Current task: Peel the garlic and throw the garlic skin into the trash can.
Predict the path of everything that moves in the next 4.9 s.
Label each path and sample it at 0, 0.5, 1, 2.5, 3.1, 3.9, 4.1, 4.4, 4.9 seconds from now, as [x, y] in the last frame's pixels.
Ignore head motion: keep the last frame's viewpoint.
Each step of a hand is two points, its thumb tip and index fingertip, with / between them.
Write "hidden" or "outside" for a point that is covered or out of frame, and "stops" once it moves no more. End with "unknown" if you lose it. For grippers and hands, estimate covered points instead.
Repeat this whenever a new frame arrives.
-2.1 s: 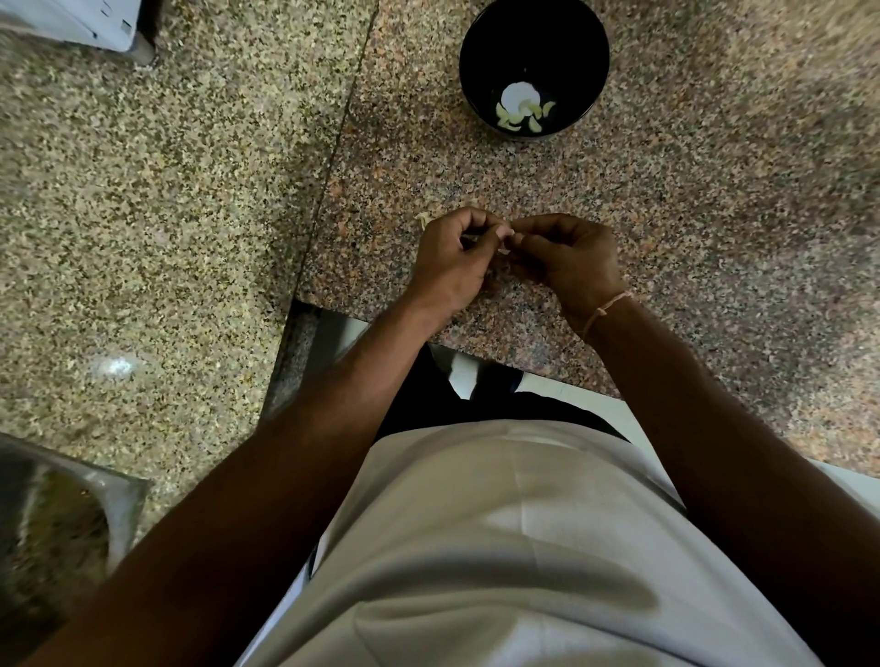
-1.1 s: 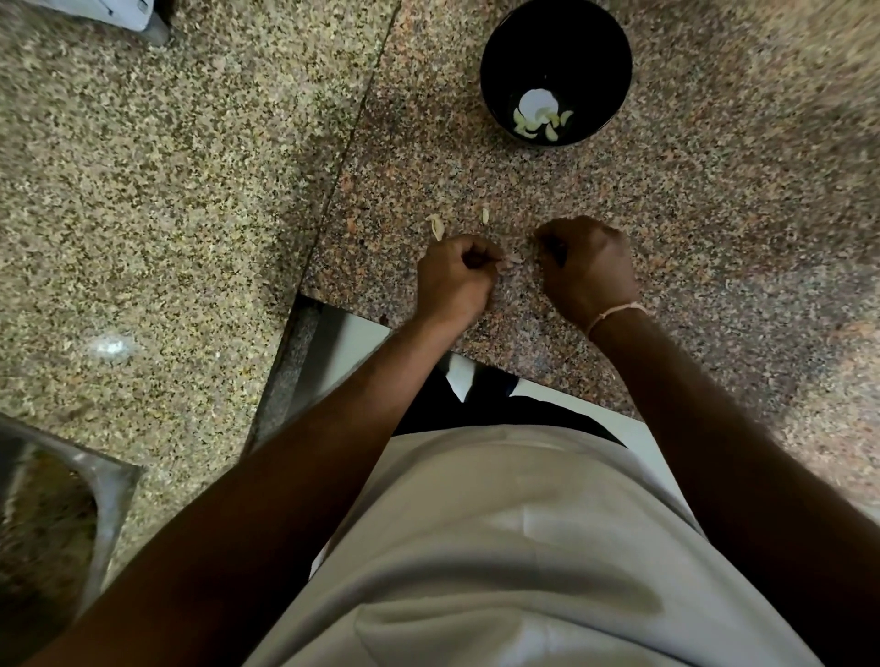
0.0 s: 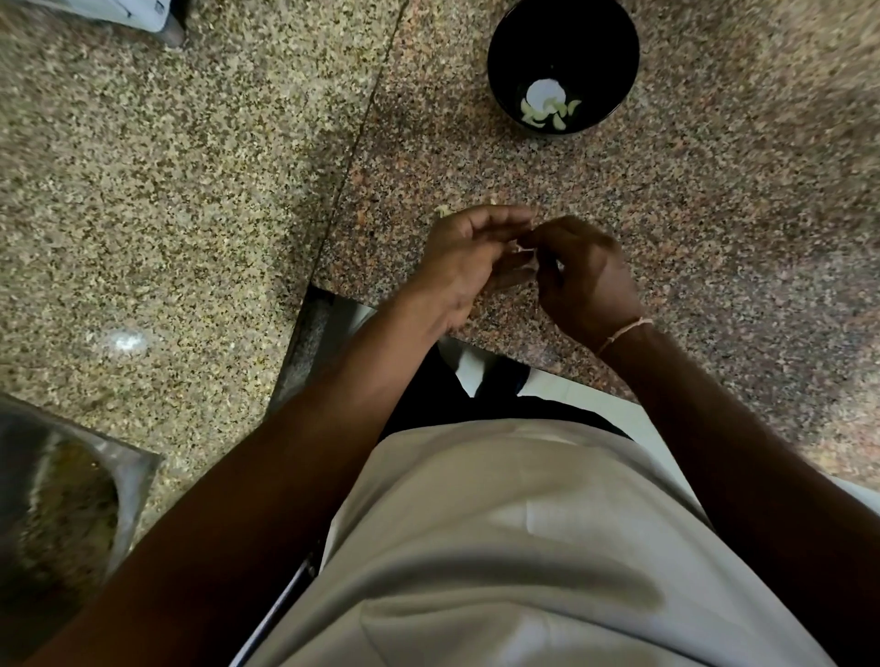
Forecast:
bits of garlic skin: [524, 249] hidden hidden hidden hidden [474, 306] [417, 366] [329, 477] outside
left hand: [507, 254]/[524, 229] [481, 244]/[485, 244] [483, 272]/[491, 253] [503, 270]/[504, 263] [502, 253]/[505, 255] [439, 310]/[445, 320] [396, 384]/[402, 396] [318, 506]/[321, 511] outside
right hand: [547, 253]/[523, 237] [567, 244]/[553, 232] [542, 261]/[530, 251] [552, 287]/[555, 279] [549, 280]/[553, 271] [486, 313]/[481, 307] [430, 366]/[422, 360] [340, 471]/[332, 464] outside

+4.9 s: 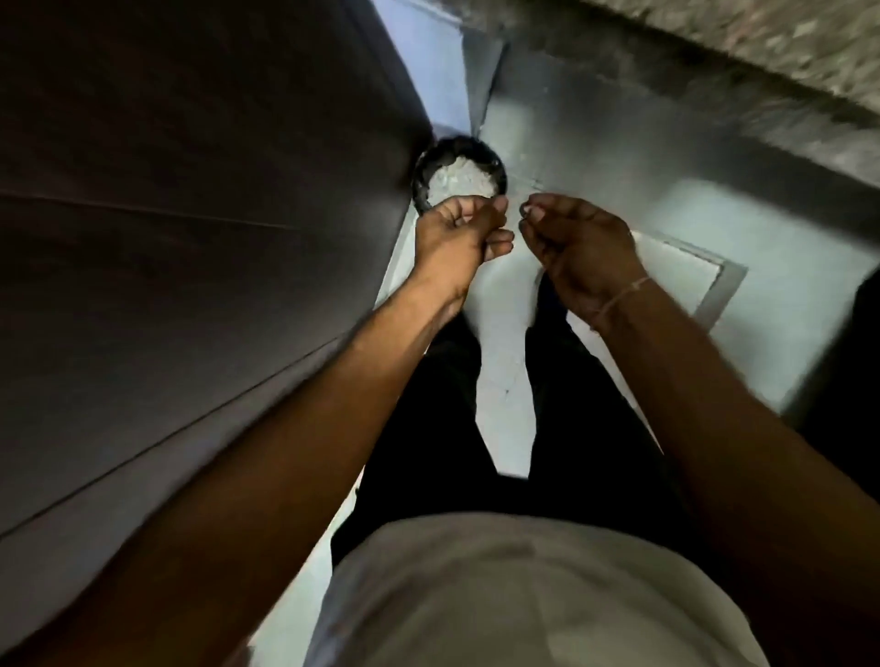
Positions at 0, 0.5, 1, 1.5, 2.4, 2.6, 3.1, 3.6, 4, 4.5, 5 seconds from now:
bits of garlic skin: [518, 209] [465, 213] [453, 202] hidden hidden hidden hidden hidden hidden hidden hidden
left hand: [500, 213]/[497, 216] [448, 221]/[456, 216] [446, 216]/[449, 205] [457, 204]/[454, 189] [448, 205]/[452, 195] [445, 205]/[448, 197] [443, 198]/[441, 194] [442, 197]/[442, 179] [494, 191]/[506, 121] outside outside
right hand: [531, 224]/[531, 209] [478, 214]/[472, 207] [461, 196]/[456, 195] [458, 191]/[449, 179] [460, 190]/[448, 186] [457, 184]/[448, 180] [454, 181]/[447, 182] [459, 174]/[439, 158] [562, 184]/[558, 116] outside outside

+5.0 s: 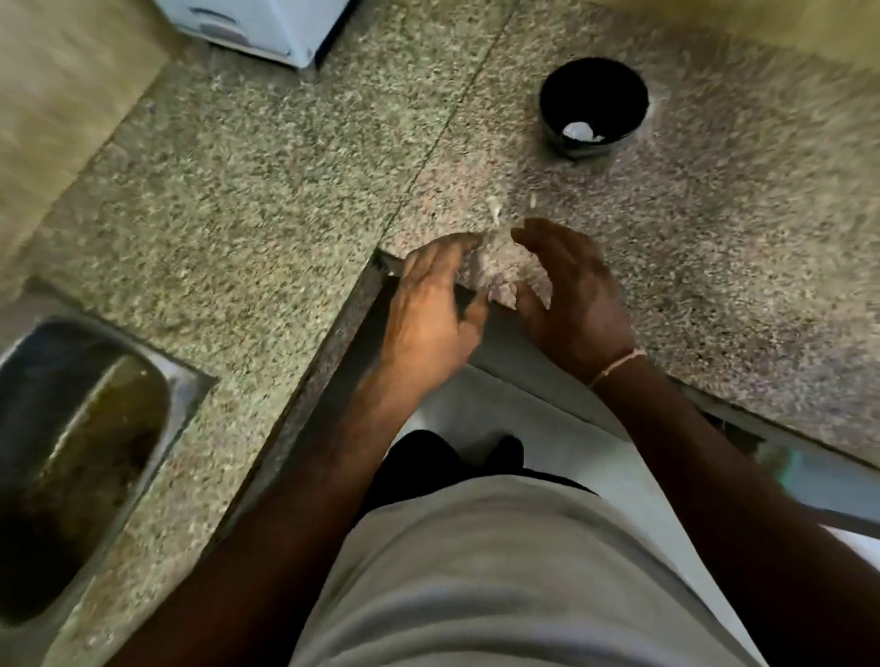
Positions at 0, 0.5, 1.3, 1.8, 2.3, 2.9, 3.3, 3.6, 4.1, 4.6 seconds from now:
unpeeled garlic clove: [495, 209] [495, 209] [495, 209] [495, 209] [497, 208] [550, 158] [612, 76] [632, 64] [630, 74] [627, 91]
left hand: [480, 295]/[473, 243] [509, 188]/[519, 164] [546, 168]/[547, 167] [583, 105]/[586, 82] [478, 207]/[487, 200] [541, 140]/[545, 142] [600, 72]/[607, 68] [618, 65]/[625, 61] [617, 80]/[622, 70] [612, 96]/[620, 88]
right hand: [525, 285]/[525, 235] [553, 209]/[561, 174] [575, 176]/[582, 156] [624, 108]/[615, 100] [501, 195]/[503, 197] [557, 146]/[561, 130] [618, 71]/[624, 68] [637, 54]/[645, 55] [635, 65]/[642, 70] [635, 78]/[649, 80]

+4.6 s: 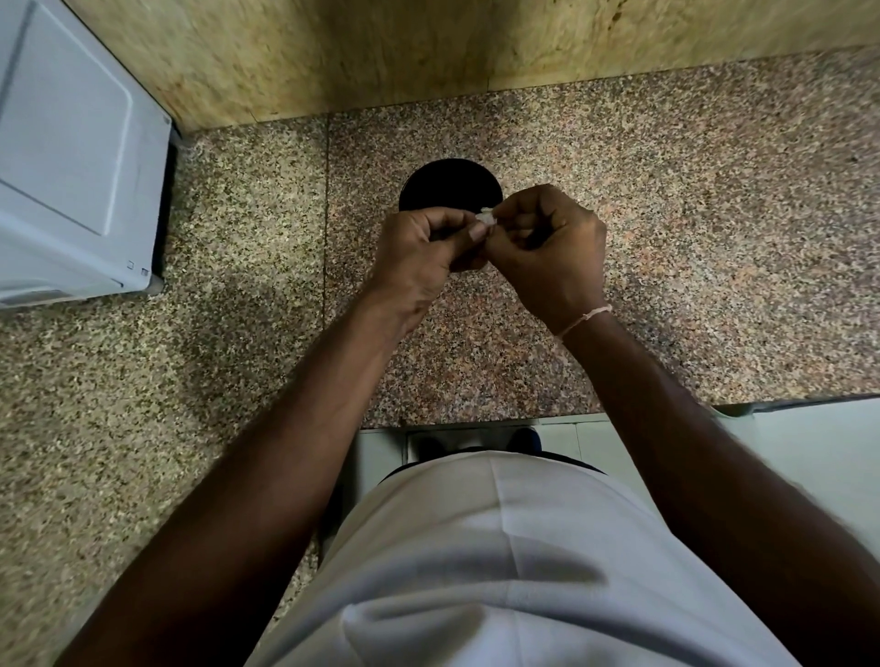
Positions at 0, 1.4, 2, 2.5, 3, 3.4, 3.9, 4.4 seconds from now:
unpeeled garlic clove: [485, 219] [412, 329] [456, 321] [480, 325] [481, 327] stops
left hand: [479, 237]/[483, 231] [384, 347]/[384, 343] [453, 329]/[455, 329] [463, 346]/[468, 343] [479, 335]/[470, 346] stops
right hand: [495, 224]/[506, 218] [418, 332]/[413, 328] [469, 323]/[464, 319] [491, 323]/[485, 320] [495, 319]/[484, 320] [492, 321]/[483, 322] [487, 319]/[485, 326] [483, 323]/[481, 325]

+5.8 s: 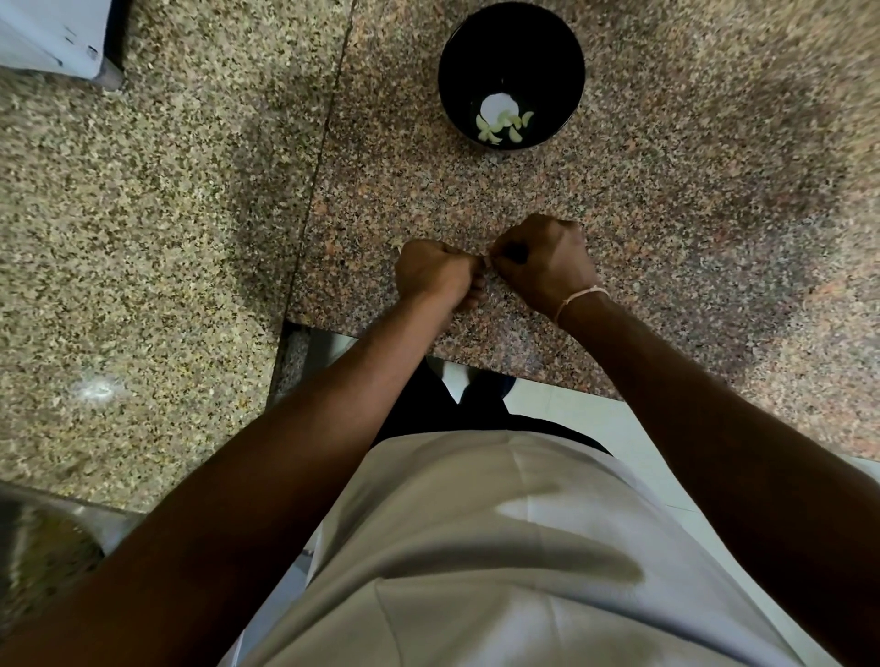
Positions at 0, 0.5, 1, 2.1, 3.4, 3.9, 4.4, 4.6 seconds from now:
unpeeled garlic clove: [487, 257] hidden hidden [523, 259] [510, 249] [517, 240] stops
left hand: [480, 265]/[476, 276] [485, 266]/[478, 271] [491, 265]/[494, 275] [494, 272]/[492, 273] [503, 260]/[504, 248] [513, 251]/[510, 245] [505, 251]/[505, 243] [506, 256]/[506, 249]
right hand: [505, 252]/[499, 254] [498, 254]/[499, 256] [516, 267]/[506, 258] [535, 262]/[527, 250] [521, 254]/[519, 239] [528, 253]/[526, 259] [529, 246]/[526, 248] [525, 248]/[525, 250]

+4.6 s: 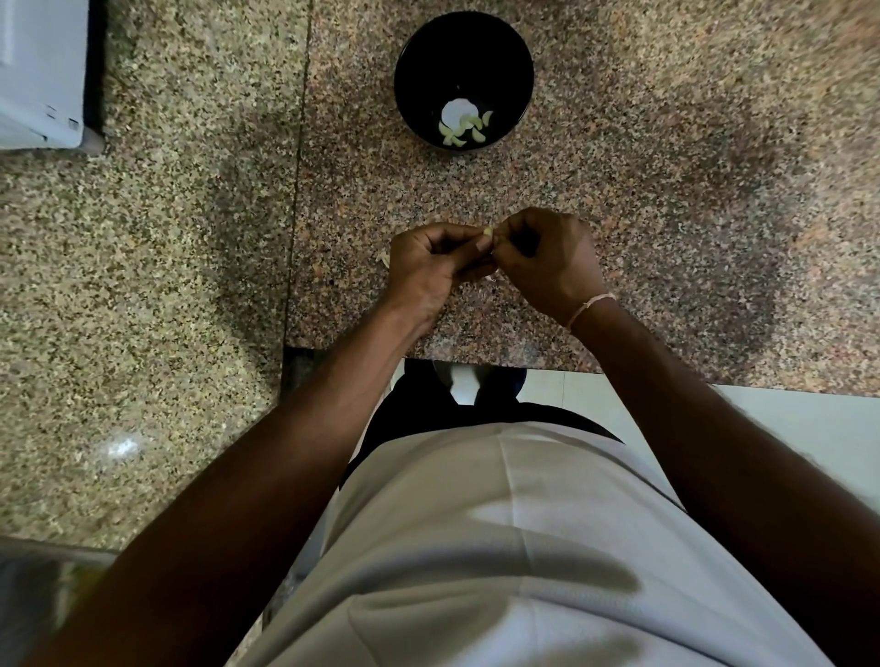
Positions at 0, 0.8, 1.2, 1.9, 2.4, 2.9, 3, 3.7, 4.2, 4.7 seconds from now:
unpeeled garlic clove: [488, 234] [490, 237] [489, 231] [488, 228] [485, 235] [479, 245] [478, 249] [480, 244] [485, 244] [489, 243]
left hand: [484, 251]/[483, 243] [482, 245]/[486, 240] [480, 233]/[484, 232] [477, 232]/[477, 227] [474, 243]/[477, 234] [470, 253]/[474, 240] [468, 256]/[473, 244] [473, 257]/[471, 250] [476, 255]/[476, 255] [479, 255]/[483, 260]
right hand: [500, 239]/[501, 242] [502, 237]/[502, 246] [503, 236]/[501, 247] [496, 233]/[495, 237] [498, 241]/[494, 239] [508, 233]/[503, 244] [507, 235]/[504, 250] [491, 252]/[487, 232] [484, 254]/[491, 234] [491, 257]/[500, 241]

